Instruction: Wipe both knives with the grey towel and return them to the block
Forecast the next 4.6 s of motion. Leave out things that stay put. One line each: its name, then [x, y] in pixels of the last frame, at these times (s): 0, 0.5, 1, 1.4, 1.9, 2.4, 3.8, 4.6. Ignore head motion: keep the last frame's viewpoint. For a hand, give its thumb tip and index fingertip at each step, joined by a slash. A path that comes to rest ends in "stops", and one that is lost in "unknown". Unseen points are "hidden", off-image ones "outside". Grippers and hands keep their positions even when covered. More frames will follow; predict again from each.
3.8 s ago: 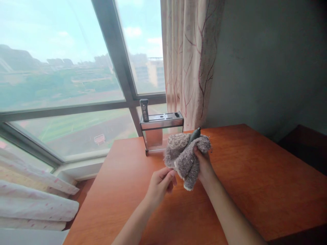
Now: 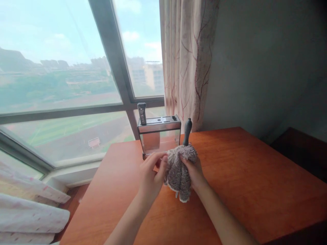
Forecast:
grey towel: [179, 171] [175, 175] [169, 178] [167, 180] stops
black-handled honing steel: [185, 144] [180, 144] [160, 101] [141, 69] [146, 82] [153, 89] [160, 114] [159, 119]
left hand: [168, 159]/[170, 157] [183, 131]/[181, 129] [160, 67]/[158, 71] [136, 37]/[135, 37] [141, 62]/[142, 56] [149, 66]/[150, 61] [164, 101]/[160, 100] [166, 100]/[164, 93]
right hand: [181, 155]/[181, 152] [175, 160]/[176, 155] [170, 165]/[170, 159] [167, 165]/[167, 160] stops

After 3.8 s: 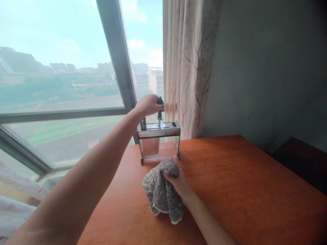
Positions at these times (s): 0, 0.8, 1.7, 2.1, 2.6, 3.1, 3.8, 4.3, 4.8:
grey towel: [162, 190] [163, 189] [169, 181] [158, 185] [166, 181] [167, 182] [167, 190] [171, 192] [200, 180]
left hand: [164, 108]/[160, 107] [166, 107]/[164, 100] [161, 176]/[163, 172] [151, 177]/[152, 172] [161, 194]/[164, 179] [155, 190]/[164, 185] [161, 191]/[166, 191] [169, 205]/[173, 183] [207, 191]/[201, 173]
right hand: [162, 174]/[163, 168] [163, 173]/[164, 166] [180, 160]/[168, 166] [170, 177]/[169, 159] [183, 164]/[183, 159] [186, 171]/[184, 161] [183, 175]/[176, 170] [186, 192]/[178, 175] [213, 176]/[202, 166]

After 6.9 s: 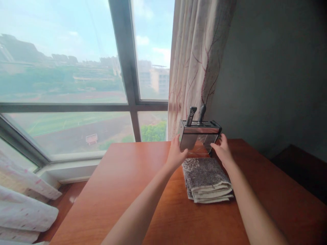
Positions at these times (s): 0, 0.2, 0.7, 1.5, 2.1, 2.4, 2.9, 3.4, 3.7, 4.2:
left hand: [185, 150]/[181, 135] [178, 156]/[176, 146] [163, 178]/[168, 173] [163, 179]/[169, 174] stops

